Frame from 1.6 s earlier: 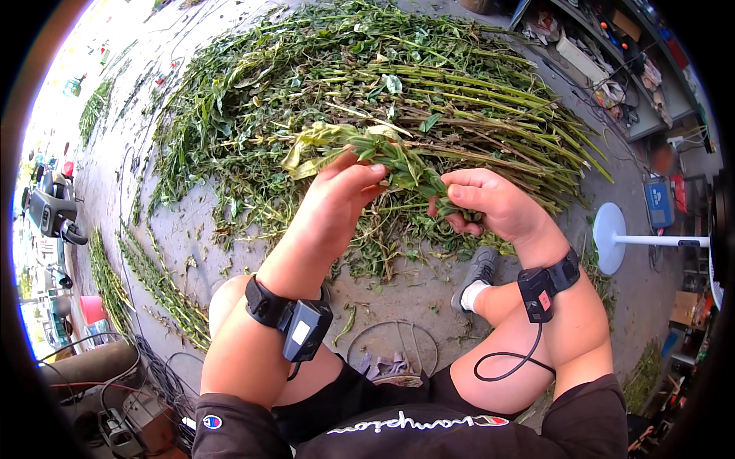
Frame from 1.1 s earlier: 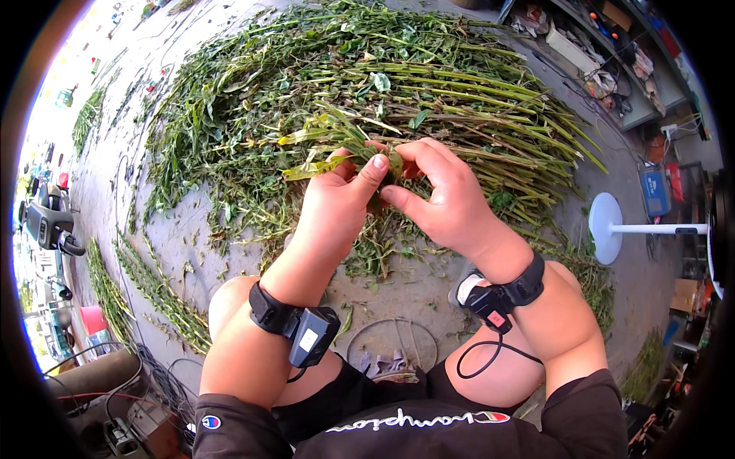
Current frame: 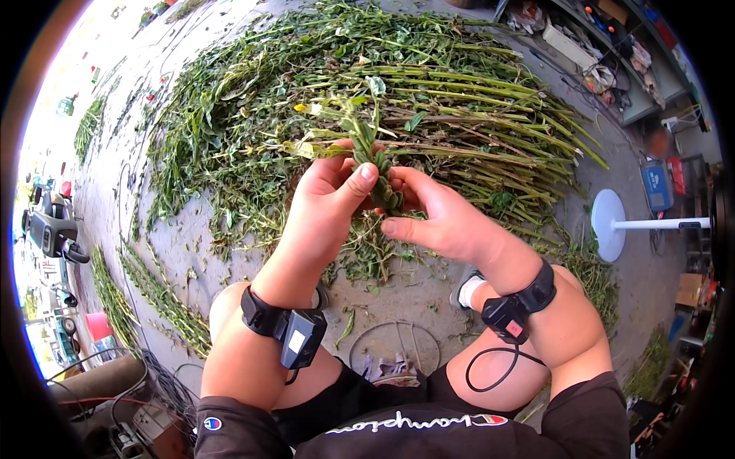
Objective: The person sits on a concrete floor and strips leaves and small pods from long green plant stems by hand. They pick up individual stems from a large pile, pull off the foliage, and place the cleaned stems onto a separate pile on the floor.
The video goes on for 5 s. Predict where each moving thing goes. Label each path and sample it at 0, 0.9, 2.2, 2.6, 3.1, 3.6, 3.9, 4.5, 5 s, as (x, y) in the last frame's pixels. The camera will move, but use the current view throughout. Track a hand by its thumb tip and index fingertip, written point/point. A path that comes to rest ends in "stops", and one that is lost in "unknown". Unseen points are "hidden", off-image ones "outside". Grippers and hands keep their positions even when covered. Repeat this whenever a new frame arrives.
long green stalk with seed pods: (381, 188) (381, 185) (396, 178) (382, 189) (390, 183) (387, 192) (406, 195) (393, 182) (411, 197)
left hand: (365, 162)/(373, 142) (346, 185)/(347, 176) (378, 201)/(375, 198) (315, 161)/(330, 155) (373, 218)/(368, 212) (376, 180)/(377, 169) (400, 198)/(395, 186) (399, 191)/(393, 173) (418, 209)/(406, 185)
right hand: (387, 214)/(383, 178) (388, 196)/(389, 196) (396, 165)/(390, 173) (393, 199)/(384, 199) (400, 199)/(395, 187) (398, 199)/(395, 191) (419, 176)/(415, 170) (418, 194)/(421, 188) (439, 175)/(428, 129)

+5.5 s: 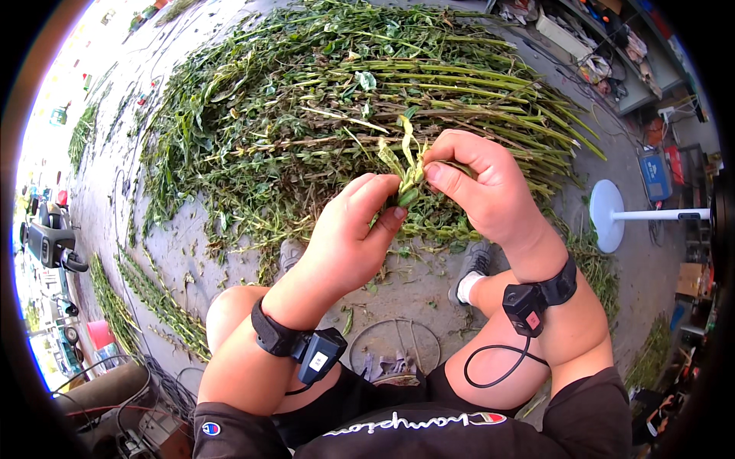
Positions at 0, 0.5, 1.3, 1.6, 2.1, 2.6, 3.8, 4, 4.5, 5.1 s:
long green stalk with seed pods: (407, 199) (414, 212) (394, 230) (393, 228) (413, 226) (405, 225) (376, 230) (383, 234) (364, 217) (367, 222)
left hand: (401, 212)/(398, 188) (399, 223)/(404, 202) (382, 214)/(410, 201) (387, 203)/(393, 192) (406, 219)/(405, 205) (400, 200)/(399, 188) (376, 187)/(383, 183) (387, 187)/(394, 186) (301, 155)/(310, 151) (293, 160)/(307, 169)
right hand: (431, 172)/(424, 170) (449, 162)/(431, 139) (409, 182)/(417, 190) (407, 188)/(399, 197) (408, 195)/(414, 195) (436, 196)/(421, 169) (404, 195)/(401, 179) (405, 189)/(407, 177) (442, 209)/(423, 186) (396, 214)/(401, 208)

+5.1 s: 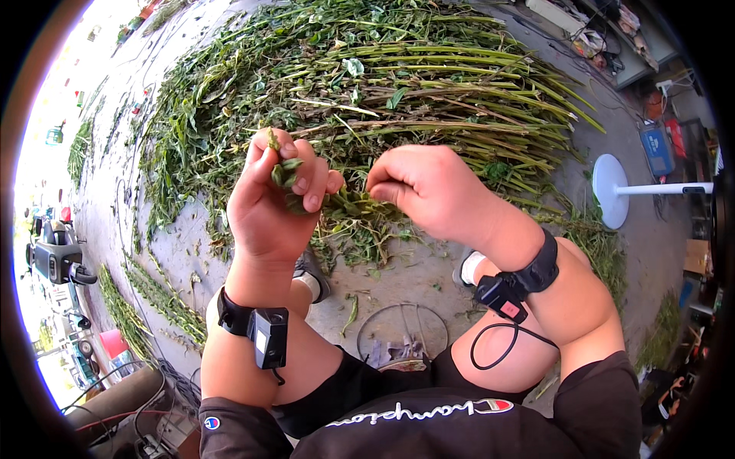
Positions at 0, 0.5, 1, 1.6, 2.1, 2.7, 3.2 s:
long green stalk with seed pods: (345, 203) (349, 206) (376, 155) (425, 172) (354, 153) (343, 207) (337, 233)
left hand: (267, 148)/(281, 155) (216, 153)/(228, 161) (199, 143)/(224, 124) (410, 161)/(421, 149) (189, 144)/(219, 134) (127, 202)/(146, 190) (122, 215)/(138, 206)
right hand: (379, 194)/(384, 188) (419, 195)/(417, 141) (435, 181)/(421, 157) (292, 212)/(263, 168) (483, 183)/(471, 126) (513, 236)/(500, 217) (508, 242)/(493, 227)

